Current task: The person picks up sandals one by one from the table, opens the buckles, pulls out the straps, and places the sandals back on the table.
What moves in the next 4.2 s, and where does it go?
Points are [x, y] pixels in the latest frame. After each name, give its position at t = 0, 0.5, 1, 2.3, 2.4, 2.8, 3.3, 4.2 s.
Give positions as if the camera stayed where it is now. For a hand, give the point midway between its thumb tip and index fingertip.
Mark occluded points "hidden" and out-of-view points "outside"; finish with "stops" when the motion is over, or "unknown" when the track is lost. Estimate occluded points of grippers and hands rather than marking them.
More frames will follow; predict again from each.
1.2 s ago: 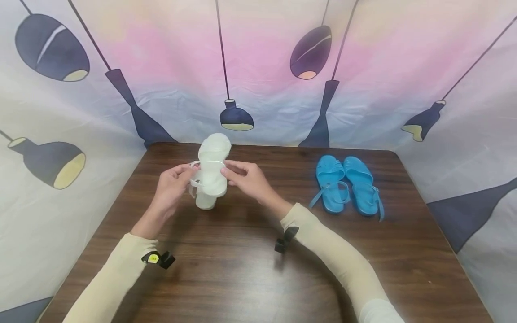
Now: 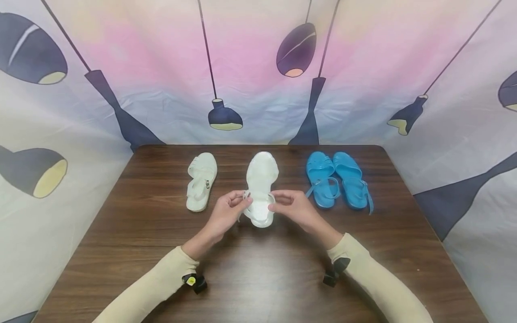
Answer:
white sandal: [262, 188] [269, 205] [269, 209] stops
left hand: [244, 197] [252, 210] [252, 215] [245, 227] stops
right hand: [262, 201] [269, 215] [271, 215] [252, 219] stops

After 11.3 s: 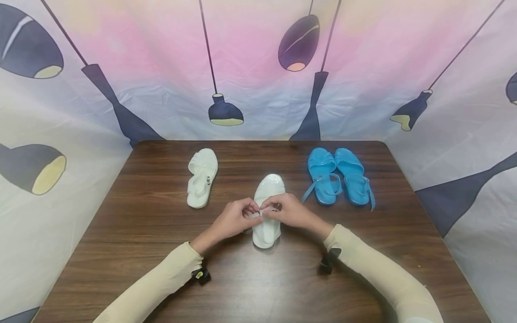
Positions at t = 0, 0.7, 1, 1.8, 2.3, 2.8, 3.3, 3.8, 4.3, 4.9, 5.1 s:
right hand: [255, 212] [259, 211] [263, 207] [255, 213] [260, 209] [259, 210] [257, 214] [260, 211] [267, 207] [271, 201] [269, 199]

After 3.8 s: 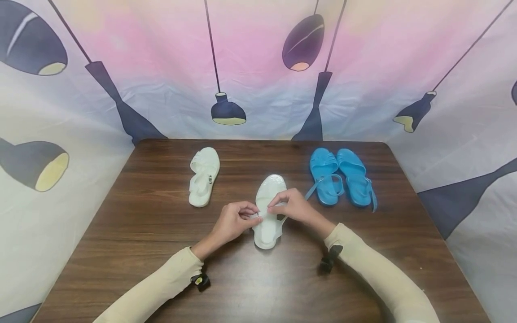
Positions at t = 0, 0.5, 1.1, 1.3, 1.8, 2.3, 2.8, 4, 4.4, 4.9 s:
white sandal: [269, 212] [268, 212] [269, 212] [268, 212] [268, 213] [268, 212] [269, 212] [264, 210] [257, 198] [232, 177]
left hand: [254, 217] [253, 218] [252, 217] [253, 217] [252, 215] [251, 215] [254, 219] [253, 218] [242, 207] [215, 187]
right hand: [262, 211] [269, 207] [273, 201] [271, 199] [257, 200] [275, 197] [270, 220] [265, 216] [258, 203] [240, 189]

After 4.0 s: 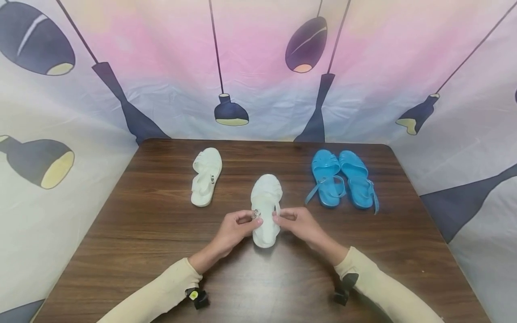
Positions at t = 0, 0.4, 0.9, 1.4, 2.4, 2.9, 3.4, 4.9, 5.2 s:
white sandal: [266, 211] [259, 198] [234, 177] [201, 168] [175, 172] [176, 176] stops
left hand: [254, 219] [243, 207] [217, 187] [183, 176] [154, 181] [154, 183] [159, 182] [187, 167] [225, 171]
right hand: [266, 217] [260, 204] [242, 189] [218, 184] [201, 183] [202, 183] [202, 184] [234, 172] [263, 169]

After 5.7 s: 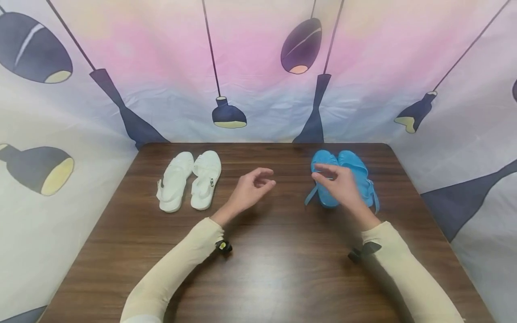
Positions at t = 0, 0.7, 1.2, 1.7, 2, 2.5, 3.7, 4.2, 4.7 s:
blue sandal: [326, 179] [326, 179] [326, 179] [326, 179] [327, 179] [325, 178] [278, 189] [270, 198] [269, 202]
left hand: [267, 178] [304, 182] [313, 182] [318, 183] [318, 182] [315, 182] [264, 192] [255, 203] [252, 212]
right hand: [308, 169] [329, 175] [330, 175] [331, 177] [331, 177] [329, 174] [281, 184] [272, 194] [272, 202]

